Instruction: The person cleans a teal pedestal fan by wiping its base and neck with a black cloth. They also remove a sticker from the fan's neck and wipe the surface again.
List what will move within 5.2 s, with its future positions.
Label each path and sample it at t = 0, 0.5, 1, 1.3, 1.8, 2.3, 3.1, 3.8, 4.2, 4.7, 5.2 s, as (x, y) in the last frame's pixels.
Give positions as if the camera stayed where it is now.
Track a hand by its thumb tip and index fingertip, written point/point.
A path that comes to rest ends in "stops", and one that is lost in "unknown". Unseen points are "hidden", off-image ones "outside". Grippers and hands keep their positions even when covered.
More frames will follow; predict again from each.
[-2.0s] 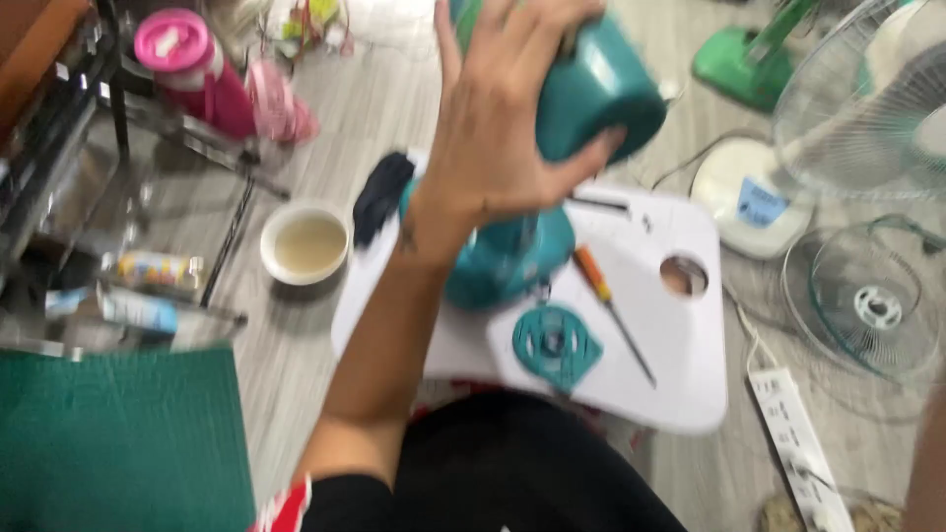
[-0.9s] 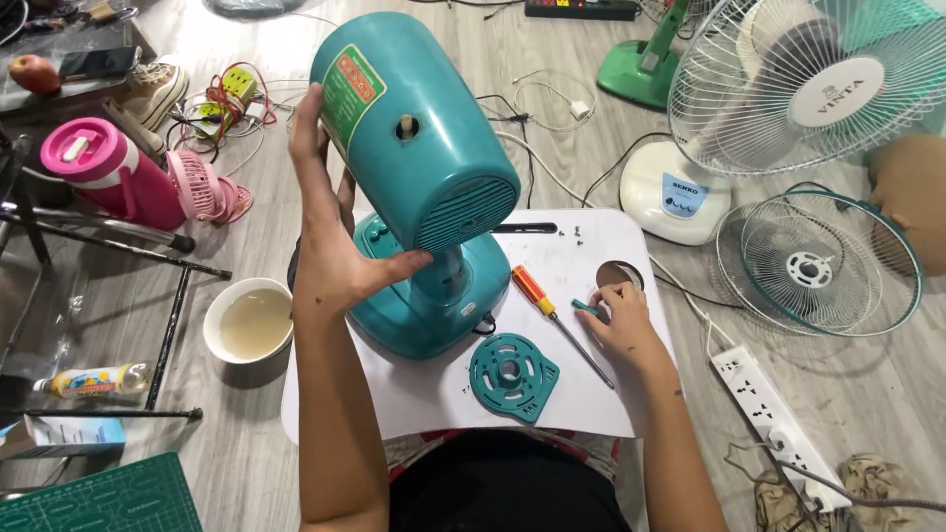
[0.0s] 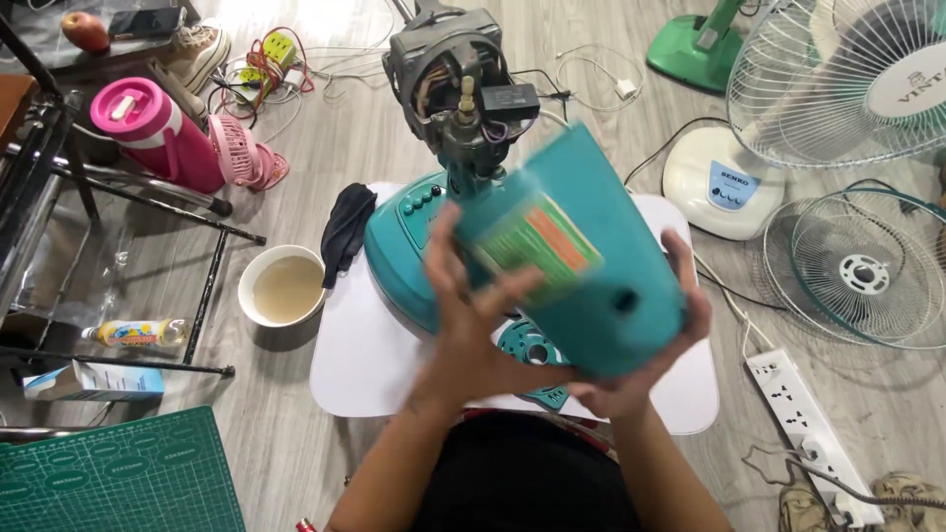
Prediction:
teal fan body with motor: (451, 199) (451, 199) (451, 199) (451, 199) (451, 199) (451, 199) (464, 213) (443, 185) (383, 158) (384, 166) (467, 196)
teal motor housing cover: (576, 254) (597, 286) (513, 300) (505, 322) (527, 336) (588, 331) (701, 283) (692, 267) stops
black power cord: (515, 309) (515, 309) (515, 309) (515, 309) (515, 309) (515, 309) (515, 309) (515, 309) (484, 279) (535, 191) (543, 195)
left hand: (589, 363)/(542, 275) (608, 370)/(563, 255) (506, 340)/(474, 332) (464, 347)/(449, 340) (492, 367)/(475, 358) (554, 392)/(533, 344) (495, 239)/(443, 162) (477, 203)/(434, 138) (408, 158)/(348, 99) (425, 170)/(358, 131) (497, 199)/(451, 162)
right hand: (564, 385)/(685, 287) (665, 330)/(632, 289) (600, 358)/(586, 325) (590, 355)/(579, 333) (616, 352)/(603, 328) (639, 381)/(652, 311) (673, 285)/(736, 252) (566, 254)/(566, 250) (491, 284)/(479, 255) (546, 181)/(548, 179) (694, 326)/(635, 314)

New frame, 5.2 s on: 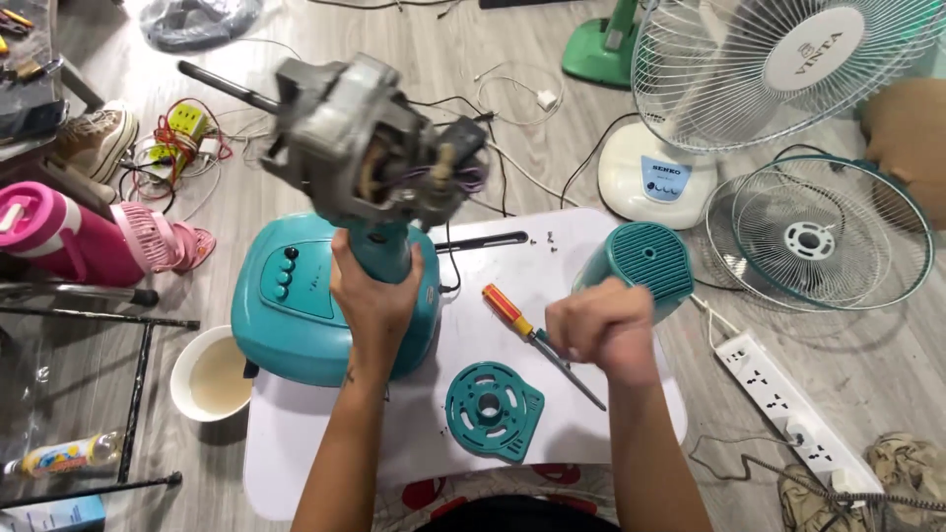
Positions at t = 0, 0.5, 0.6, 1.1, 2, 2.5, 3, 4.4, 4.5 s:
teal fan body with motor: (372, 254) (395, 247) (406, 232) (389, 255) (352, 238) (362, 244) stops
teal motor housing cover: (636, 275) (636, 275) (636, 275) (636, 275) (636, 275) (636, 275) (636, 275) (715, 267) (712, 271)
black cloth: (261, 305) (261, 305) (261, 305) (245, 310) (263, 414) (274, 422) stops
round slotted teal plate: (492, 409) (492, 409) (492, 409) (492, 409) (492, 409) (492, 409) (492, 409) (488, 382) (484, 380)
left hand: (414, 245)/(352, 219) (440, 259)/(408, 234) (443, 282)/(412, 219) (276, 311)/(258, 272) (263, 413)/(244, 372) (202, 397)/(232, 414) (341, 380)/(346, 368) (502, 414)/(486, 358) (501, 410)/(484, 357)
right hand: (632, 363)/(576, 351) (389, 269)/(409, 217) (390, 247)/(412, 205) (372, 219)/(380, 210) (333, 245)/(346, 194) (531, 377)/(529, 397) outside (705, 297)/(755, 281) (727, 297)/(723, 271)

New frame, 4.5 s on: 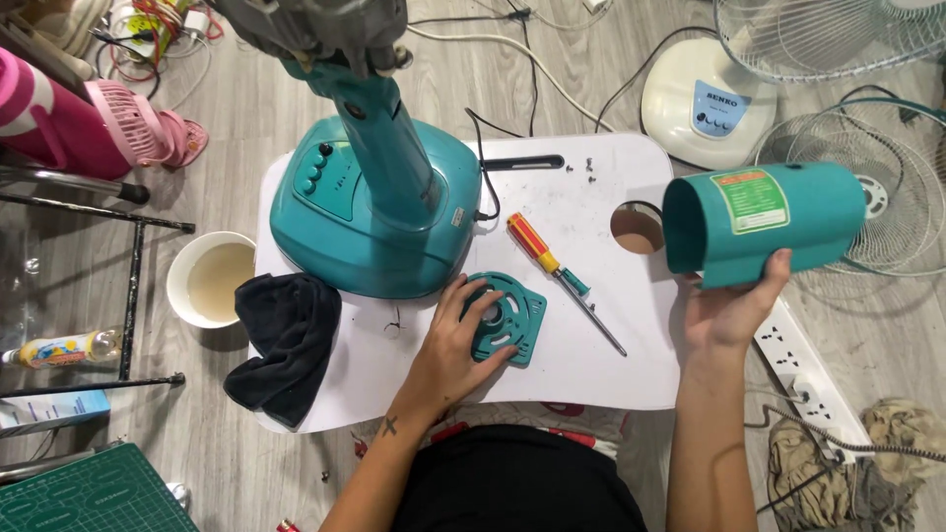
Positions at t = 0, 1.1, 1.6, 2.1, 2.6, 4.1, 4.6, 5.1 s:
teal motor housing cover: (764, 223) (675, 216) stops
black cloth: (285, 344) (285, 344) (285, 344) (285, 344) (285, 344) (285, 344) (285, 344) (289, 308)
small teal knob pin: (573, 282) (573, 282) (567, 277) (587, 277) (572, 283) (560, 286) (569, 216) (565, 218)
round slotted teal plate: (501, 318) (504, 312) (504, 312) (502, 308) (505, 307) (472, 321) stops
red and yellow screwdriver: (556, 273) (556, 273) (556, 273) (544, 269) (535, 267) stops
left hand: (515, 350)/(502, 294) (516, 358)/(509, 293) (520, 357)/(496, 276) (519, 353)/(504, 281) (519, 352)/(508, 285) (686, 522)/(723, 517) (368, 323)/(360, 294) (320, 321)/(306, 281)
right hand: (779, 252)/(773, 224) (636, 267)/(754, 247) (583, 297)/(566, 278) (599, 309)/(584, 295) (578, 313)/(568, 306) (568, 317)/(561, 306) (570, 242)/(568, 239) (547, 256)/(546, 230)

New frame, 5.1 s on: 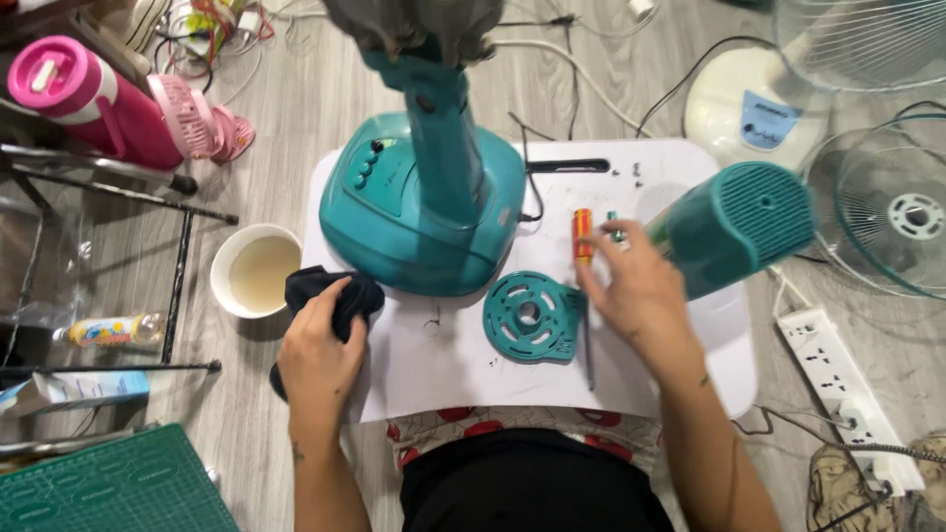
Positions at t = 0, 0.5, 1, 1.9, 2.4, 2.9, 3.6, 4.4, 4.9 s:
teal fan body with motor: (440, 155) (440, 155) (440, 155) (426, 157) (425, 155) (429, 158) (385, 176) (369, 171) (372, 165)
black cloth: (333, 307) (448, 311) (536, 292) (492, 181) (494, 156) (499, 295) (623, 239) (562, 241) (531, 202)
left hand: (358, 322)/(347, 282) (434, 322)/(418, 265) (403, 215)/(404, 238) (473, 129)/(445, 105) (471, 132)/(444, 109) (472, 127)/(440, 95) (429, 117)/(383, 124) (417, 156)/(386, 123) (409, 118)/(378, 108)
right hand: (581, 267)/(581, 242) (448, 372)/(449, 287) (523, 279)/(526, 260) (505, 221)/(495, 195) (496, 188)/(490, 173) (528, 299)/(497, 278) (622, 245)/(617, 222) (562, 207)/(539, 218) (552, 165)/(545, 166)

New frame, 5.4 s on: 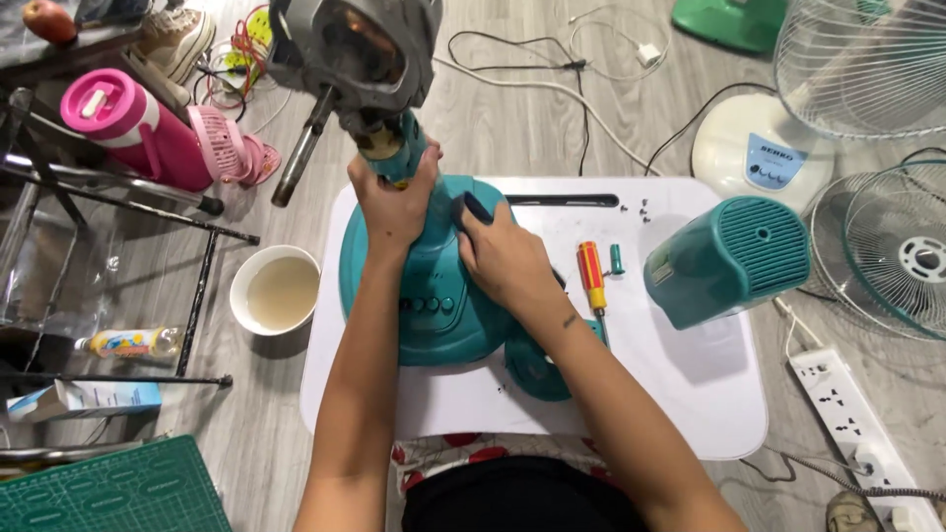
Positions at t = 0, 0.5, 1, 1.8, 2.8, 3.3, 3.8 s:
black cloth: (476, 214) (471, 197) (482, 224) (473, 250) (498, 175) (576, 353) (586, 242)
left hand: (434, 146)/(431, 141) (433, 143)/(426, 137) (431, 145)/(423, 136) (430, 148)/(424, 139) (428, 147)/(418, 137) (430, 148)/(420, 141) (419, 124)/(392, 116)
right hand: (465, 238)/(464, 214) (468, 224)/(465, 201) (481, 248)/(477, 226) (474, 271)/(464, 234) (491, 194)/(497, 192) (548, 310)/(548, 316) (595, 241)/(585, 204)

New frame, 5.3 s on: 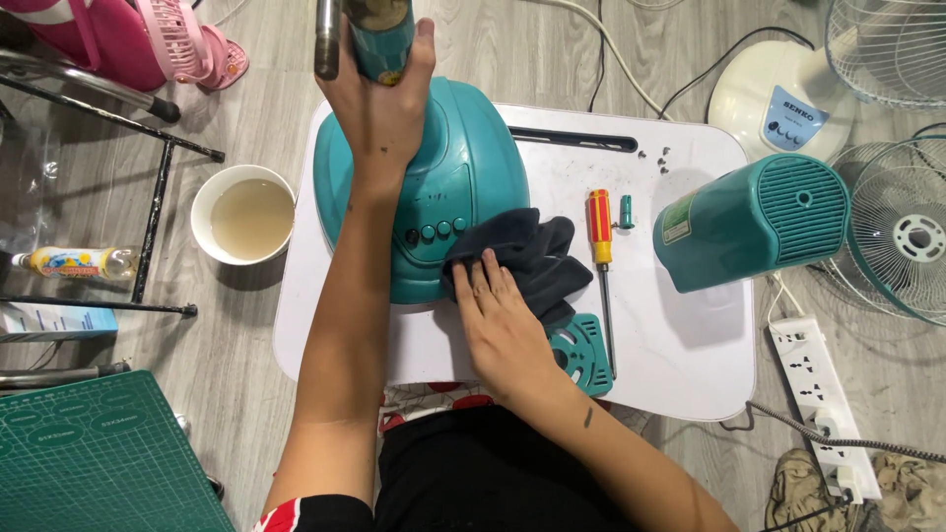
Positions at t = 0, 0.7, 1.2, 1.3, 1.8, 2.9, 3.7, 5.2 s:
black cloth: (525, 262) (503, 180) (486, 182) (502, 155) (550, 177) (517, 205) (507, 210) (521, 230)
left hand: (429, 28)/outside (444, 40)/(414, 27) (442, 50)/(410, 22) (447, 51)/(397, 5) (439, 82)/(400, 14) (477, 209)/(470, 181) (461, 194)/(467, 180) (479, 201)/(495, 186)
right hand: (470, 315)/(461, 262) (423, 214)/(420, 178) (423, 215)/(411, 182) (465, 199)/(446, 162) (590, 133)/(580, 96) (522, 218)/(526, 117) (531, 220)/(511, 164) (505, 229)/(506, 170)

